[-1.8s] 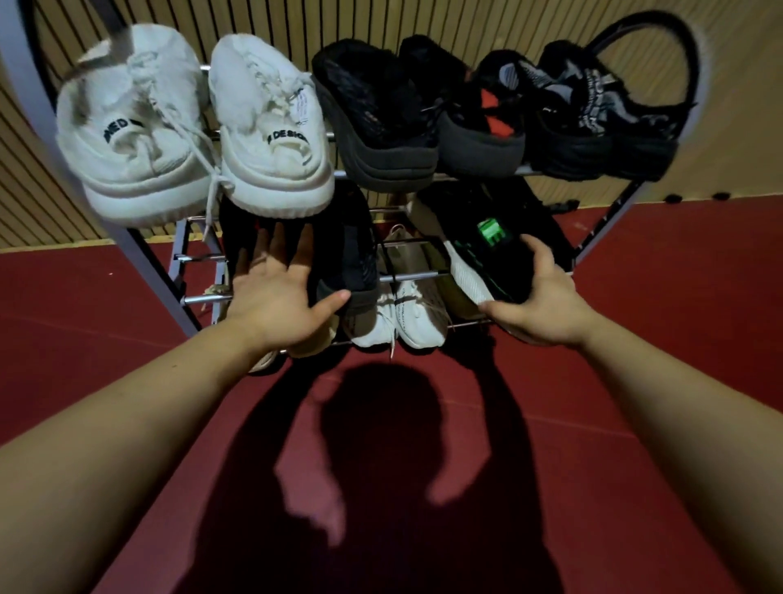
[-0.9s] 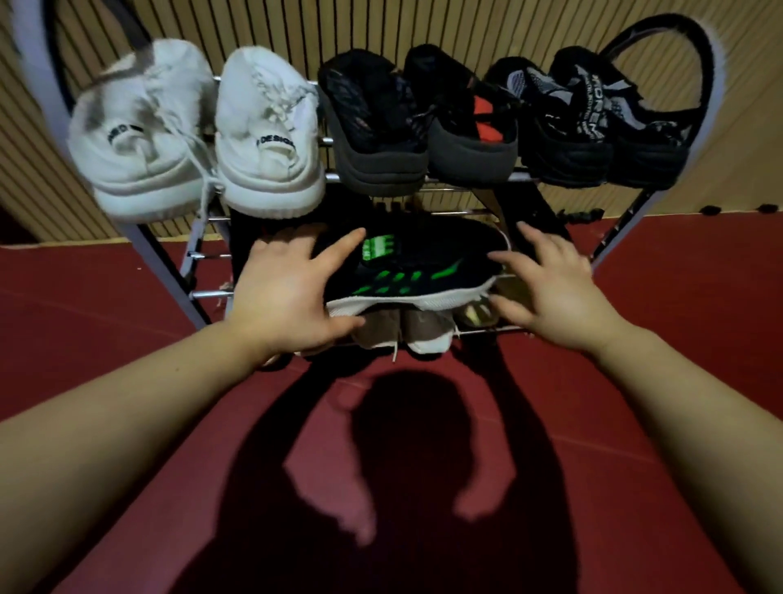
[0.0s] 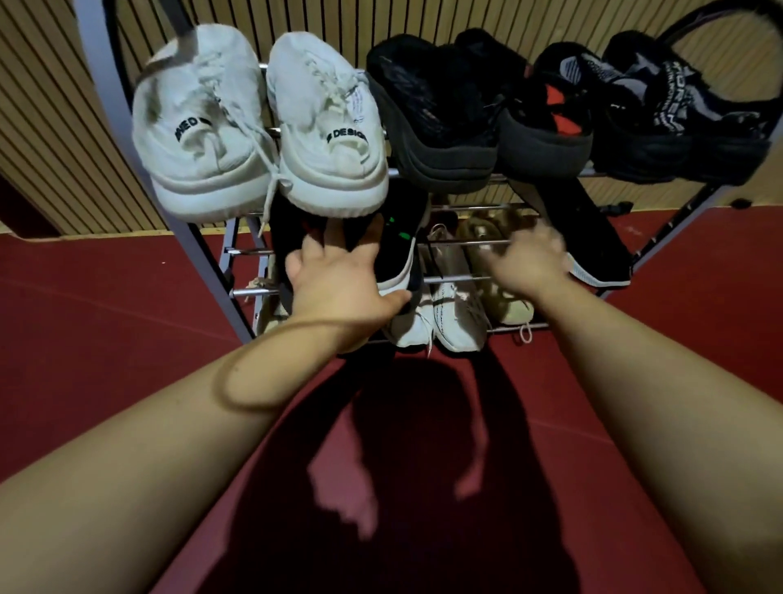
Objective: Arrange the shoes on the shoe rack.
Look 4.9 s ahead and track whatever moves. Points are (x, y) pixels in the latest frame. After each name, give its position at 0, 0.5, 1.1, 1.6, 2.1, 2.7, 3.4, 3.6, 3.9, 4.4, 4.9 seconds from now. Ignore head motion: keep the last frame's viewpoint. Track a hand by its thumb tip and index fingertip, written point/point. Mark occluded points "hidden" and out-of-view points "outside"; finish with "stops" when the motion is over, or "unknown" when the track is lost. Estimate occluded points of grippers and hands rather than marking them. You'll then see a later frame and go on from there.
black sneaker with green accents: (382, 245) (401, 224) (396, 223) (393, 221) (397, 219) (385, 237) (391, 253) (392, 256) (364, 253) (438, 239) (460, 246)
black sneaker with green accents: (581, 233) (583, 229) (551, 230) (527, 240) (533, 265) (528, 320) (272, 301) (223, 321) (175, 325) (288, 307) (361, 247)
left hand: (408, 285)/(373, 239) (437, 286)/(430, 226) (436, 287)/(432, 230) (435, 286)/(431, 231) (442, 292)/(437, 213) (478, 372)/(511, 258) (209, 392)/(192, 288) (155, 413)/(140, 304) (123, 422)/(91, 316) (247, 390)/(212, 289) (368, 275)/(308, 229)
right hand: (480, 246)/(512, 226) (567, 266)/(593, 244) (519, 251)/(594, 231) (495, 271)/(556, 229) (544, 317)/(563, 224) (553, 360)/(533, 262) (459, 250)/(478, 206) (384, 287)/(380, 219) (333, 310)/(356, 239) (443, 303)/(463, 267) (434, 309)/(473, 248)

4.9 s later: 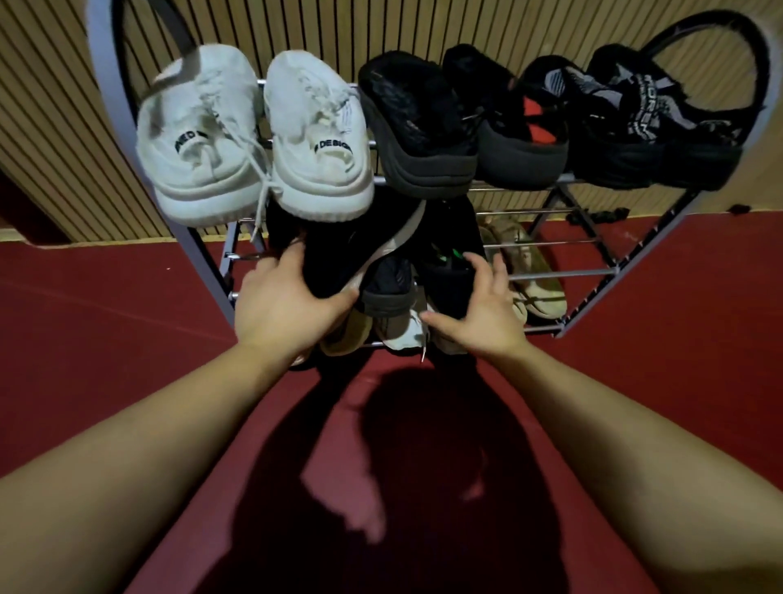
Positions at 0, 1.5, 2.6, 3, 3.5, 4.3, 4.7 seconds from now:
black sneaker with green accents: (450, 251) (577, 236) (470, 248) stops
black sneaker with green accents: (352, 251) (474, 239) (460, 235) stops
cream sneaker with grey trim: (346, 334) (346, 334) (346, 334) (341, 324) (343, 343) (366, 399) (275, 486)
left hand: (359, 278)/(302, 235) (505, 294)/(468, 234) (287, 410)/(276, 346) (268, 412)/(273, 350) (276, 412)/(273, 358) (278, 407)/(273, 351) (243, 400)/(236, 360)
right hand: (424, 311)/(463, 253) (544, 293)/(583, 243) (348, 368)/(362, 318) (314, 349)/(356, 314) (319, 374)/(355, 333) (381, 471)/(402, 390) (353, 483)/(286, 436)

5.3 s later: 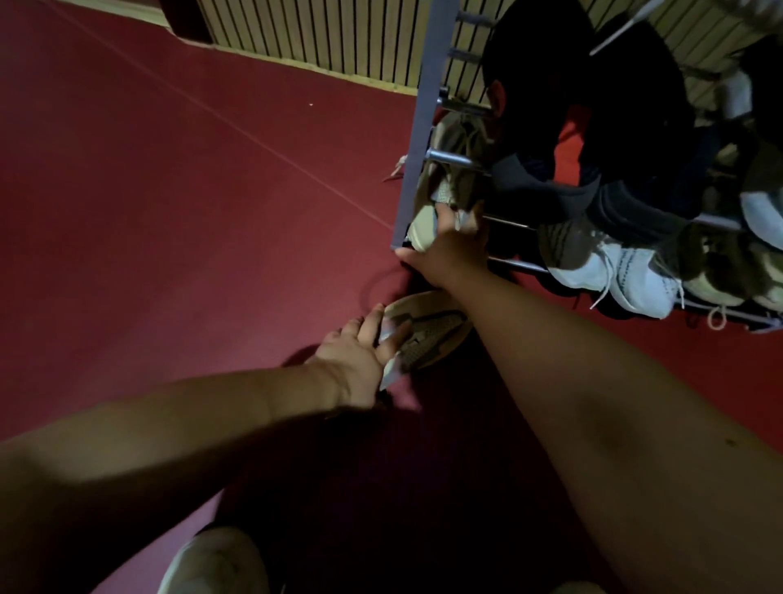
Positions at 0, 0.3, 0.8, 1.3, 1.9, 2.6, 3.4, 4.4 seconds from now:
cream sneaker with grey trim: (404, 340) (380, 330) (361, 311) (353, 312) (353, 311) (392, 342) (410, 341) (445, 219)
cream sneaker with grey trim: (443, 184) (455, 195) (479, 234) (490, 314) (414, 375) (480, 360) (504, 338) (535, 264)
left hand: (391, 396)/(407, 315) (376, 367)/(376, 297) (376, 348)/(357, 273) (357, 329)/(345, 266) (356, 360)/(347, 275) (386, 382)/(395, 323) (415, 431)/(423, 334) (445, 291)/(467, 223)
right hand: (396, 246)/(439, 200) (440, 263)/(472, 210) (461, 301)/(518, 237) (498, 361)/(521, 273) (395, 352)/(383, 321) (431, 400)/(490, 334) (475, 395)/(506, 346) (507, 319)/(533, 256)

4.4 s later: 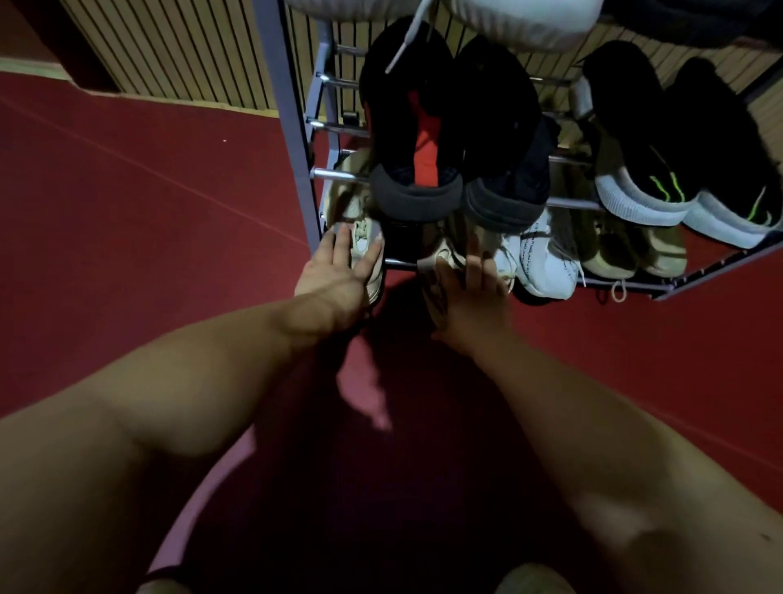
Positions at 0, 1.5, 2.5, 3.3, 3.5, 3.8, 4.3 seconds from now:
cream sneaker with grey trim: (355, 233) (347, 202) (351, 209) stops
cream sneaker with grey trim: (445, 263) (417, 243) stops
white lace-up sneaker: (547, 255) (547, 254) (539, 283) (493, 398) (438, 412) (364, 383) (385, 364)
left hand: (366, 301)/(377, 234) (385, 273)/(382, 222) (394, 308)/(420, 252) (428, 391)/(449, 334) (405, 416)/(421, 341) (331, 439)/(352, 337) (373, 413)/(372, 329)
right hand: (429, 319)/(444, 256) (496, 301)/(512, 245) (495, 306)/(562, 284) (513, 454)/(521, 365) (497, 433)/(455, 363) (402, 366)/(365, 337) (452, 280)/(503, 230)

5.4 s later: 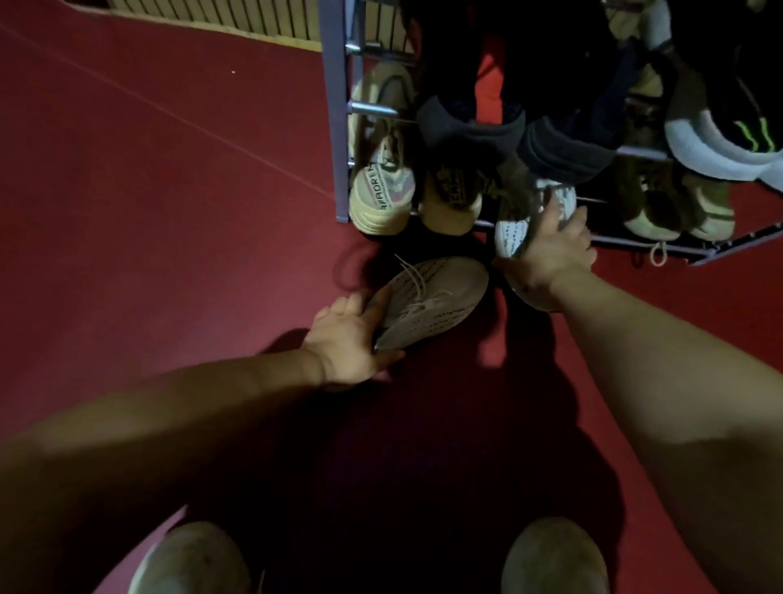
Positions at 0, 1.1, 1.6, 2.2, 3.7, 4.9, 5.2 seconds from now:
white lace-up sneaker: (416, 312) (412, 313) (419, 310) (417, 323) (542, 196) (525, 199) (521, 199)
white lace-up sneaker: (532, 233) (562, 315) (566, 320) (568, 321) (621, 209) (591, 183) (590, 192)
left hand: (404, 347)/(389, 274) (391, 364)/(384, 282) (410, 360)/(392, 284) (399, 391)/(414, 312) (521, 272)/(557, 196) unknown
right hand: (492, 256)/(557, 189) (510, 300)/(549, 232) (568, 395)/(517, 349) (510, 339)/(587, 314) (578, 272)/(597, 229) (569, 210)/(565, 202) (615, 219)/(638, 209)

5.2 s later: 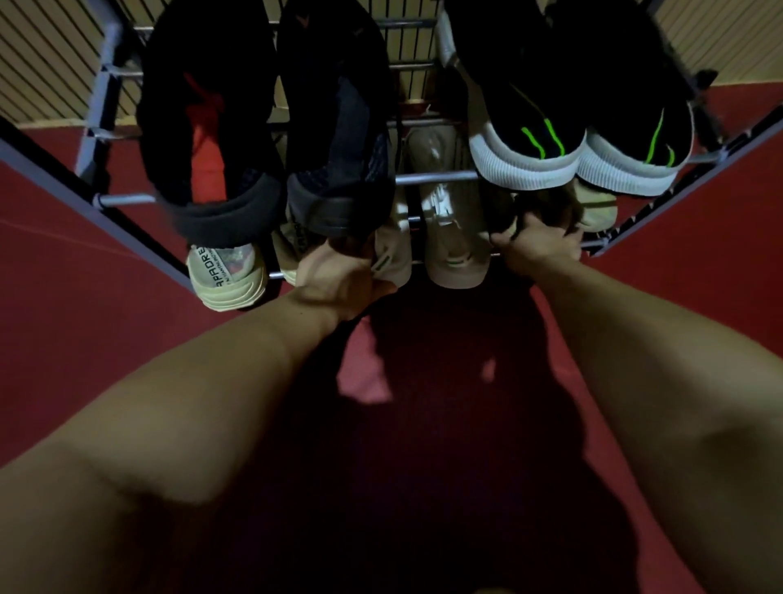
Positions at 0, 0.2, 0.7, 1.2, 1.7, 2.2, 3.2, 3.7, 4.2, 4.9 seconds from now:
beige sneaker with lime stripe: (536, 214) (539, 216) (524, 242) (519, 278) (525, 325) (525, 393) (556, 433) stops
beige sneaker with lime stripe: (595, 208) (595, 208) (595, 208) (595, 208) (595, 208) (595, 208) (595, 208) (574, 212) (555, 216) (562, 245)
left hand: (398, 279)/(370, 242) (390, 279)/(368, 229) (394, 277)/(370, 214) (349, 374)/(360, 301) (337, 411)/(340, 346) (322, 428)/(339, 363) (401, 403)/(396, 328) (449, 395)/(408, 313) stops
right hand: (495, 231)/(521, 214) (502, 233)/(525, 226) (506, 292)/(550, 256) (465, 326)/(544, 290) (476, 373)/(551, 324) (448, 353)/(507, 291) (496, 377)/(482, 366) unknown

